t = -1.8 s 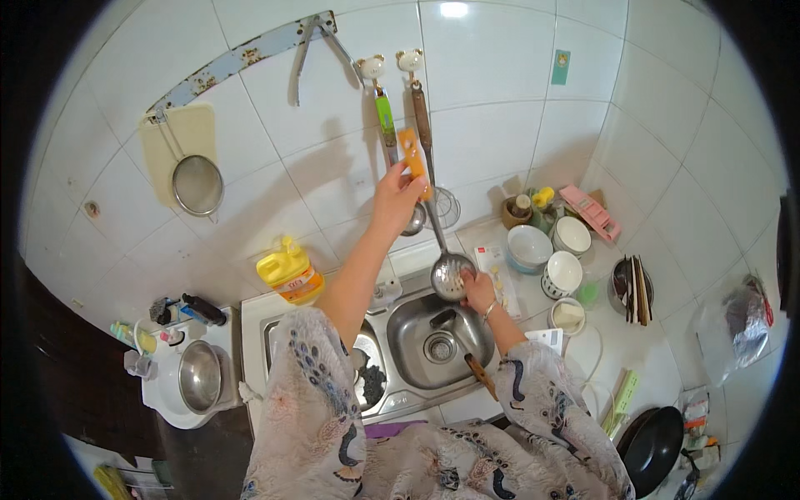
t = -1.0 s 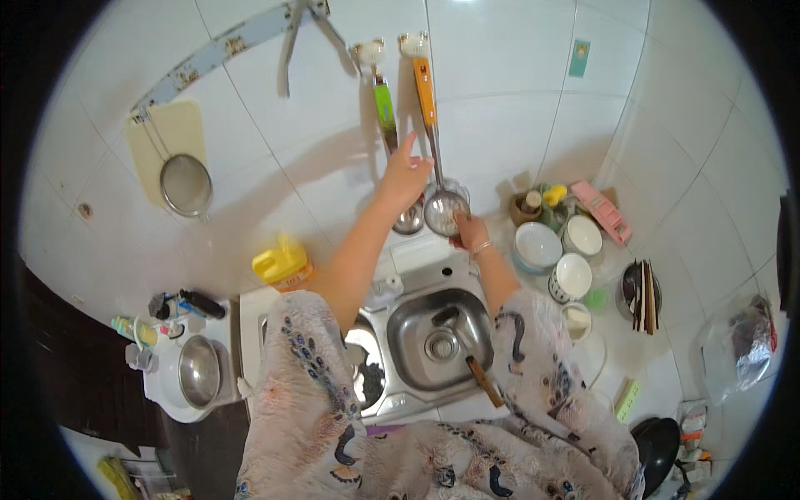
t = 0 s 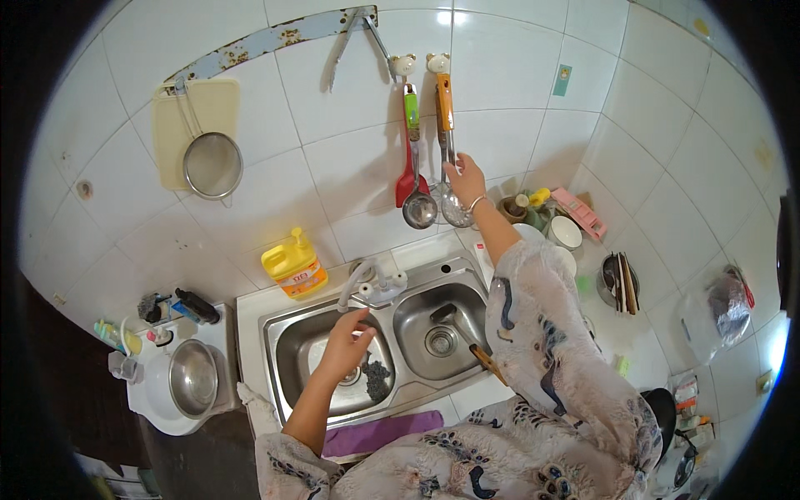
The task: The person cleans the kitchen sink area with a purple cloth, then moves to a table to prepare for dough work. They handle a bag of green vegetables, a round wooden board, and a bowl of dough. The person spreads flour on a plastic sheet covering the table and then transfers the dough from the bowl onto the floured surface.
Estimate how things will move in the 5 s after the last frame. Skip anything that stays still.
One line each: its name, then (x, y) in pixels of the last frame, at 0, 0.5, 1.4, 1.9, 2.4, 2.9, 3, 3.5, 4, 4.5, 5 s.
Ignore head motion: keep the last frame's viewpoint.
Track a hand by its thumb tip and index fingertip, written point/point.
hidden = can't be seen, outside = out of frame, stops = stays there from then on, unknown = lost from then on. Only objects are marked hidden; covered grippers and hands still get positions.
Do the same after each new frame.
slotted spoon with orange handle: (450, 152) (454, 154) (449, 156) (462, 150) (452, 156) (450, 155) (450, 155) (448, 157) (455, 153) (456, 199) (456, 199)
left hand: (373, 332)/(367, 312) (352, 335)/(350, 320) (347, 345)/(345, 330) (346, 367)/(344, 347) (351, 363)/(342, 343) (334, 369)/(327, 356) (345, 376)/(338, 361) (345, 385)/(337, 371) (345, 387)/(337, 374) (328, 380)/(320, 361) (340, 383)/(329, 370)
right hand: (444, 166)/(453, 161) (451, 142)/(447, 150) (440, 153)/(442, 152) (470, 161)/(477, 151) (445, 145)/(468, 128) (418, 277)/(419, 267) (431, 220)/(435, 207) (443, 149)/(442, 153) (451, 147)/(450, 154) (462, 147)/(470, 133) (414, 358)/(415, 348)

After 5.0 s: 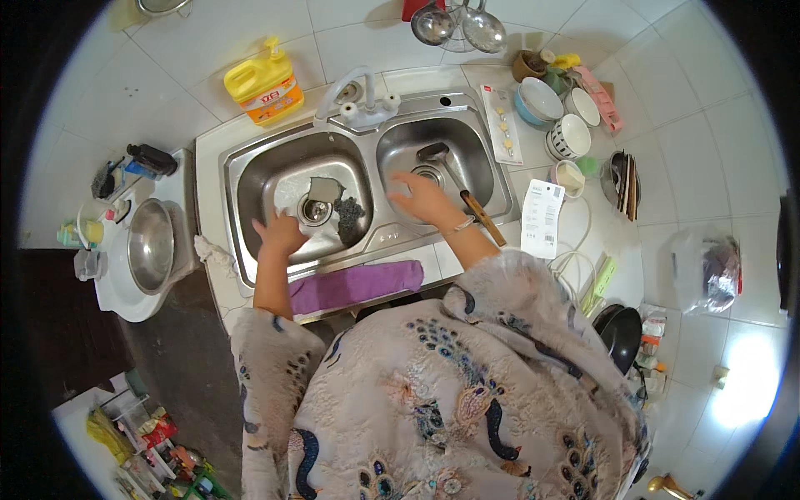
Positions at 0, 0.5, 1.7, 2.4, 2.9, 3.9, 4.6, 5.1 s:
purple cloth: (355, 285) (355, 285) (349, 283) (414, 259) (408, 269) stops
white pack of adhesive hooks: (541, 219) (541, 219) (541, 219) (541, 219) (541, 219) (494, 203) (435, 191) (468, 159)
metal spatula with wooden handle: (465, 195) (458, 195) (443, 198) stops
left hand: (303, 225)/(291, 210) (301, 242)/(294, 226) (335, 318)/(338, 293) (395, 294)/(403, 270) (377, 305)/(387, 283) (394, 250)/(391, 223) (427, 190)/(425, 177) (452, 167)/(437, 143)
right hand: (394, 196)/(396, 183) (475, 213)/(472, 201) (373, 306)/(363, 283) (446, 261)/(437, 250) (433, 280)/(432, 267) (511, 250)/(507, 253) (479, 225)/(476, 225) (502, 194)/(496, 194)

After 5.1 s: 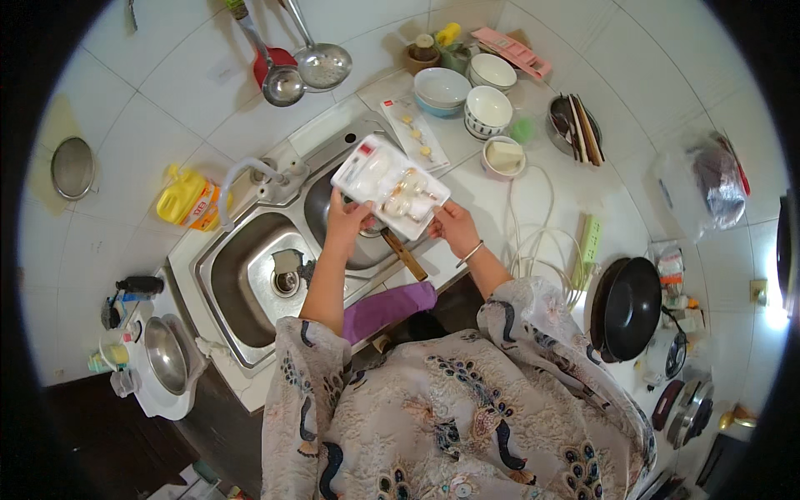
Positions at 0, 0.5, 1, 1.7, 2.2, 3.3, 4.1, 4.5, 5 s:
purple cloth: (388, 307) (388, 307) (361, 323) (313, 350) (312, 349) (300, 360) (294, 357) (294, 356) (287, 367)
white pack of adhesive hooks: (391, 186) (409, 129) stops
left hand: (369, 205)/(351, 186) (307, 294)/(294, 283) (351, 354)/(347, 337) (280, 343)/(293, 335) (308, 365)/(288, 350) (278, 379)/(271, 371) (267, 368)/(270, 361) (269, 370)/(261, 362) (253, 382)/(255, 382)
right hand: (436, 207)/(431, 210) (442, 157)/(438, 156) (397, 322)/(387, 308) (324, 319)/(319, 326) (346, 342)/(333, 323) (327, 343)/(320, 340) (306, 340)/(308, 337) (326, 346)/(325, 340) (324, 345)/(324, 341)

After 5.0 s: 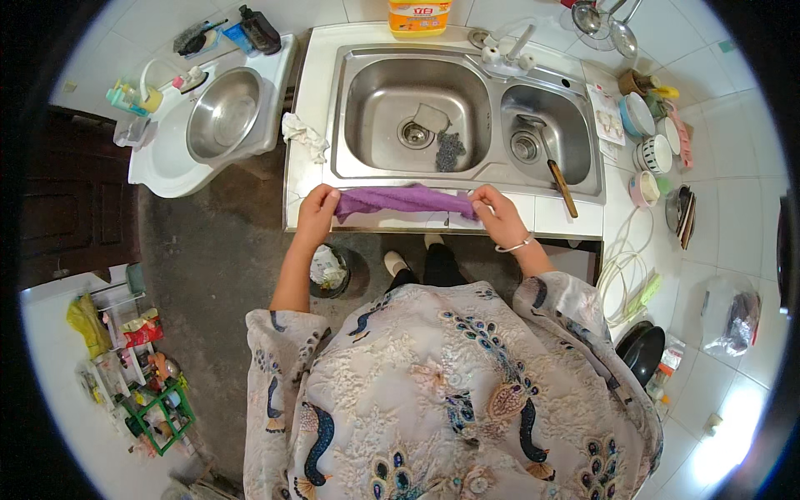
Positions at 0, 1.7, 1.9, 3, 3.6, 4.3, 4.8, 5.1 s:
purple cloth: (405, 201) (427, 183) (427, 204) (391, 223) (361, 212) stops
left hand: (339, 195)/(338, 196) (369, 164)/(367, 165) (385, 220)/(384, 212) (334, 220)/(337, 212) (351, 216)/(334, 191) (340, 222)/(325, 197) (334, 199)/(317, 179) (340, 205)/(321, 183)
right hand: (475, 205)/(474, 202) (487, 150)/(486, 150) (481, 195)/(476, 185) (466, 216)/(463, 213) (403, 203)/(399, 193) (406, 215)/(398, 206) (412, 230)/(401, 209) (417, 225)/(401, 205)

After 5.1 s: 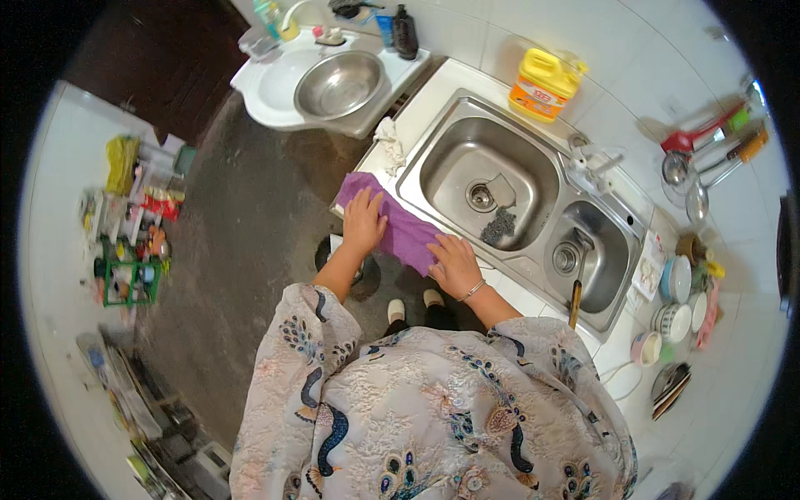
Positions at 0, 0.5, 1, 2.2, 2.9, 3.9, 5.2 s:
purple cloth: (398, 230) (360, 228) (360, 228) hidden hidden hidden hidden
plastic bag of long green beans: hidden hidden (115, 410) (115, 410) (115, 410) (117, 409) (110, 426)
left hand: (384, 218)/(380, 191) (311, 304)/(301, 281) (199, 449)/(185, 440) (149, 437)/(148, 441) (120, 407)/(118, 409) (121, 415)/(127, 419) (111, 423)/(116, 429)
right hand: (435, 271)/(432, 247) (410, 281)/(406, 262) (185, 403)/(178, 400) (125, 395)/(123, 394) (109, 371)/(109, 369) (117, 401)/(120, 401) (109, 421)/(111, 422)

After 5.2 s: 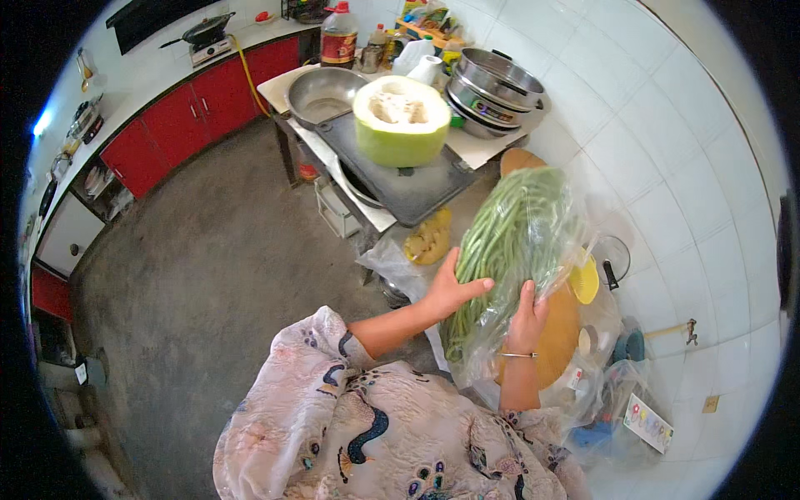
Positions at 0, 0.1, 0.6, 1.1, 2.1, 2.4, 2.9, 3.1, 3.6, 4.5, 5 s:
plastic bag of long green beans: (512, 262) (488, 246) (312, 183) (286, 106) (301, 82) (278, 63) (292, 84) stops
left hand: (491, 283)/(477, 251) (459, 273)/(446, 236) (276, 199)/(299, 187) (260, 120)/(282, 115) (296, 67)/(307, 74) (265, 49)/(277, 56) (279, 85)/(275, 75) (294, 65)/(288, 56) (329, 104)/(336, 97) (433, 280)/(430, 267) (437, 278)/(431, 278)
right hand: (530, 283)/(523, 280) (508, 271)/(500, 275) (335, 176)/(337, 171) (292, 138)/(316, 108) (304, 89)/(328, 82) (268, 79)/(295, 65) (278, 83)/(299, 61) (301, 80)/(324, 54) (492, 331)/(507, 329) (516, 395)/(511, 389) (516, 395)/(505, 390)

